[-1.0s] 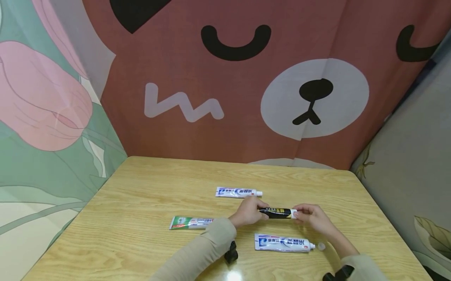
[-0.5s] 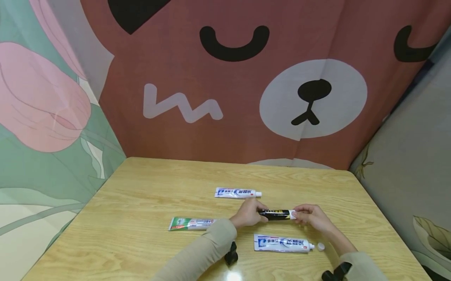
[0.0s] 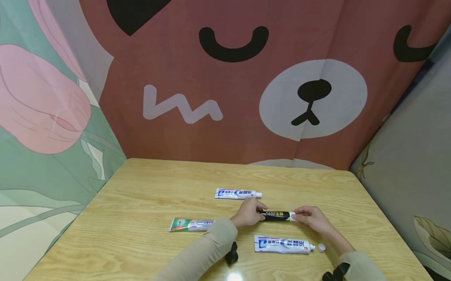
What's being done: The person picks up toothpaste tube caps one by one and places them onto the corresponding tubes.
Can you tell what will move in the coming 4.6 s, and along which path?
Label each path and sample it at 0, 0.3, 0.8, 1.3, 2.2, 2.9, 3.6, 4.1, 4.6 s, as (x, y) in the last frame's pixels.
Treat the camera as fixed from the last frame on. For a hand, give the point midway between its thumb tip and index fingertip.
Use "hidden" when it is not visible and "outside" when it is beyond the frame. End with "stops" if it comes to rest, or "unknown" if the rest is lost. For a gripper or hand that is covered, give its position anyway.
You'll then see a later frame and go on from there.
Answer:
small white toothpaste cap: (321, 247) (321, 247) (321, 247) (321, 247) (321, 247) (323, 248) (324, 241) (320, 239) (319, 237)
left hand: (268, 214) (267, 212) (274, 222) (281, 237) (284, 247) (280, 250) (284, 245) (285, 242) (286, 239)
right hand: (295, 215) (301, 214) (318, 224) (325, 243) (321, 250) (320, 251) (325, 244) (322, 240) (319, 239)

